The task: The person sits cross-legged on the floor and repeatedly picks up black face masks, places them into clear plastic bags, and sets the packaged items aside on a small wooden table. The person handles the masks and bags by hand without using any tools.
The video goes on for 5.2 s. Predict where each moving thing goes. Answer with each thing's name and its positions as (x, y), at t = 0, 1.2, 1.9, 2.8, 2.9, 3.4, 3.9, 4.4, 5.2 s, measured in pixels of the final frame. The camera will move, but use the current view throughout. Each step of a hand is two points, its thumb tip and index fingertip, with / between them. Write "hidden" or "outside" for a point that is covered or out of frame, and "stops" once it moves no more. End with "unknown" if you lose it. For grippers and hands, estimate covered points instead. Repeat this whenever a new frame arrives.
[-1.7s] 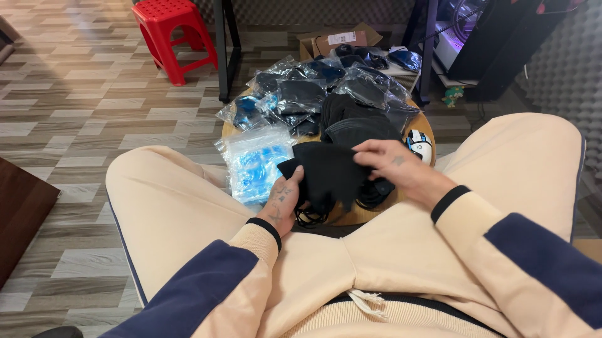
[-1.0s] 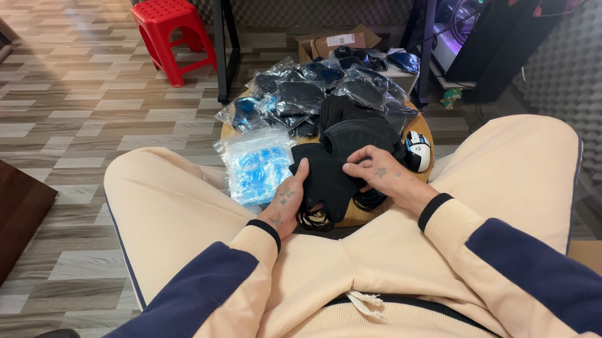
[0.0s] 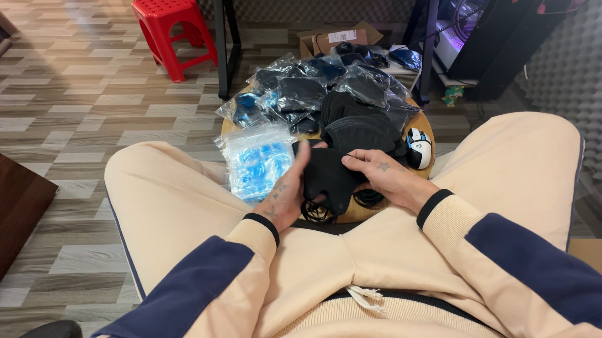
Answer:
stack of black face masks: (327, 178) (317, 174) (316, 173) (318, 176) (323, 180) (326, 178) (328, 178) (329, 177) (315, 174)
black face mask: (360, 134) (360, 134) (362, 140) (329, 172) (330, 174) (329, 174) hidden hidden hidden
left hand: (311, 140)/(329, 142) (314, 156)/(305, 168) (310, 155)/(303, 167) (316, 152)/(318, 163) (310, 138)/(316, 158) (315, 148)/(316, 164) (296, 144)/(314, 139) (302, 138)/(323, 140) (305, 162)/(298, 173)
right hand: (344, 159)/(338, 166) (373, 165)/(374, 154) (391, 137)/(390, 128) (353, 165)/(352, 163) (354, 166)/(351, 170) (348, 157)/(343, 167) (347, 158)/(339, 167) (347, 154)/(341, 162) (360, 161)/(363, 144)

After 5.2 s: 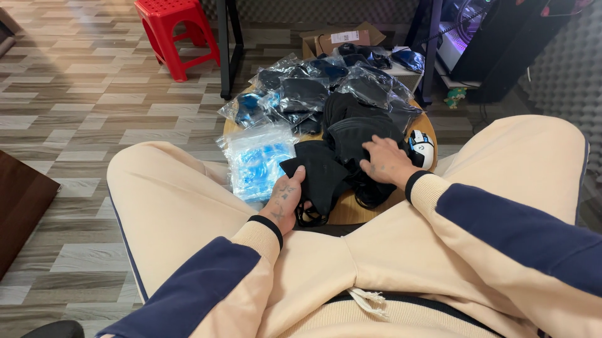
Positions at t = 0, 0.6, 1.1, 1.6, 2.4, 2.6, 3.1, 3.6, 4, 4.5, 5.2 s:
stack of black face masks: (316, 175) (316, 175) (311, 172) (318, 178) (327, 178) (329, 176) (331, 180) (322, 174) stops
black face mask: (360, 139) (362, 141) (362, 141) (329, 172) (330, 173) hidden hidden hidden hidden hidden hidden
left hand: (306, 163)/(299, 174) (307, 163)/(299, 175) (298, 163)/(291, 173) (318, 153)/(315, 162) (316, 150)/(316, 163) (298, 141)/(315, 140) (299, 142)/(319, 142) (312, 158)/(311, 170) (311, 157)/(309, 169) (310, 158)/(306, 169) (305, 159)/(301, 170)
right hand: (362, 162)/(364, 145) (372, 163)/(375, 153) (392, 137)/(389, 127) (353, 162)/(352, 157) (347, 160)/(346, 161) (352, 158)/(344, 162) (347, 161)/(338, 169) (351, 157)/(350, 156) (367, 149)/(369, 144) (373, 149)/(375, 145) (400, 138)/(398, 133)

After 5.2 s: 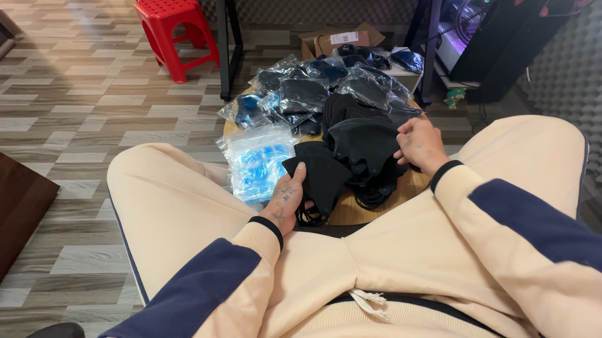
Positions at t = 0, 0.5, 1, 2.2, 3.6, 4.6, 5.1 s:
stack of black face masks: (318, 176) (304, 174) (320, 178) (327, 177) (319, 174) (307, 172) (320, 178)
black face mask: (366, 144) (338, 167) (327, 173) (327, 173) hidden hidden hidden
black face mask: hidden (364, 133) (364, 133) (364, 133) (360, 140) (346, 168) (331, 174)
left hand: (305, 160)/(301, 172) (299, 156)/(294, 167) (318, 153)/(316, 164) (297, 140)/(321, 141) (311, 159)/(305, 168) (298, 154)/(290, 164) (321, 154)/(319, 163)
right hand: (401, 139)/(398, 134) (366, 155)/(359, 154) (352, 169)/(353, 161) (344, 162)/(341, 171) (370, 156)/(374, 151) (375, 156)/(369, 152) (357, 166)/(358, 160)

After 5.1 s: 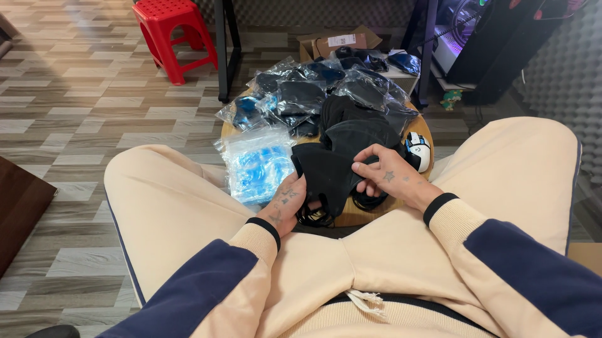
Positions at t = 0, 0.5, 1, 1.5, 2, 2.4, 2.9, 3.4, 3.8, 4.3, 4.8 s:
black face mask: (359, 135) (359, 135) (359, 135) (359, 135) (359, 135) (359, 135) (357, 142) (365, 143) (340, 173) (329, 178) (326, 177)
left hand: (319, 155)/(317, 165) (324, 149)/(309, 167) (295, 143)/(315, 139) (307, 145)/(321, 152) (309, 168)/(304, 178) (304, 170)/(296, 177) (308, 169)/(300, 175) (299, 164)/(289, 171) (306, 157)/(295, 164) (333, 164)/(320, 165) (321, 147)/(315, 159)
right hand: (354, 167)/(356, 162) (352, 168)/(352, 177) (351, 163)/(346, 173) (350, 161)/(347, 172) (360, 160)/(359, 167) (368, 157)/(368, 156) (366, 158)/(370, 154) (404, 133)/(401, 126) (371, 160)/(366, 156) (355, 169)/(359, 168) (351, 162)/(349, 164)

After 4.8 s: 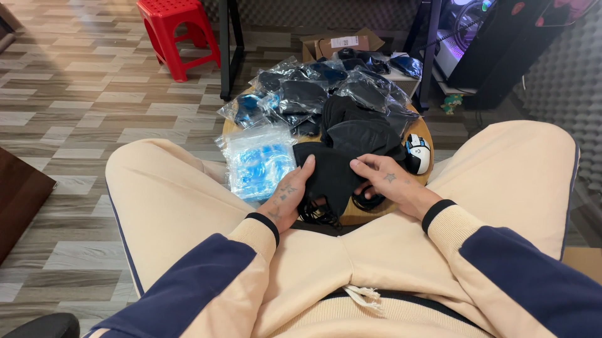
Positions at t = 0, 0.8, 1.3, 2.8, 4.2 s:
stack of black face masks: (326, 178) (328, 179) (314, 174) (303, 169) (328, 177)
black face mask: (361, 137) (361, 137) (361, 137) (354, 162) (330, 171)
left hand: (323, 146)/(317, 158) (321, 150)/(329, 158) (305, 155)/(296, 163) (294, 155)/(283, 162) (301, 137)/(321, 136)
right hand: (352, 161)/(351, 164) (350, 156)/(344, 167) (360, 158)/(362, 155) (380, 151)/(373, 151) (349, 164)/(345, 172)

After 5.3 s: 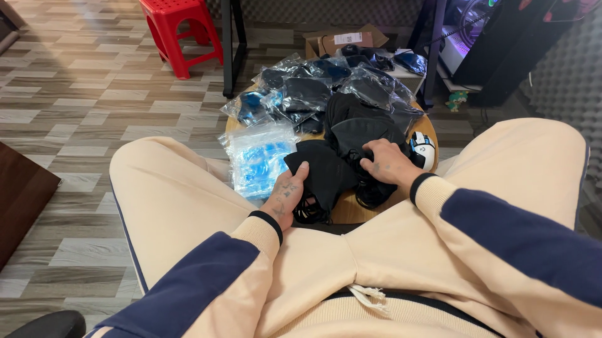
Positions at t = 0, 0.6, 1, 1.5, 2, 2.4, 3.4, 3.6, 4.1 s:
stack of black face masks: (321, 174) (320, 174) (321, 173) (318, 173) (308, 170) (321, 180) (333, 178) (332, 180) (329, 181)
black face mask: (362, 134) (362, 134) (362, 136) (361, 135) (339, 176) (332, 176) (338, 169) hidden hidden
left hand: (309, 160)/(300, 169) (311, 158)/(303, 167) (315, 158)/(307, 165) (302, 158)/(292, 167) (306, 151)/(297, 160) (324, 154)/(316, 157) (306, 141)/(318, 135) (304, 141)/(321, 138) (325, 158)/(324, 168)
right hand: (363, 161)/(365, 147) (363, 162)/(368, 147) (366, 157)/(371, 149) (381, 138)/(380, 128) (364, 163)/(356, 160) (360, 167)/(363, 168) (353, 159)/(347, 165) (352, 159)/(345, 170) (348, 158)/(346, 164)

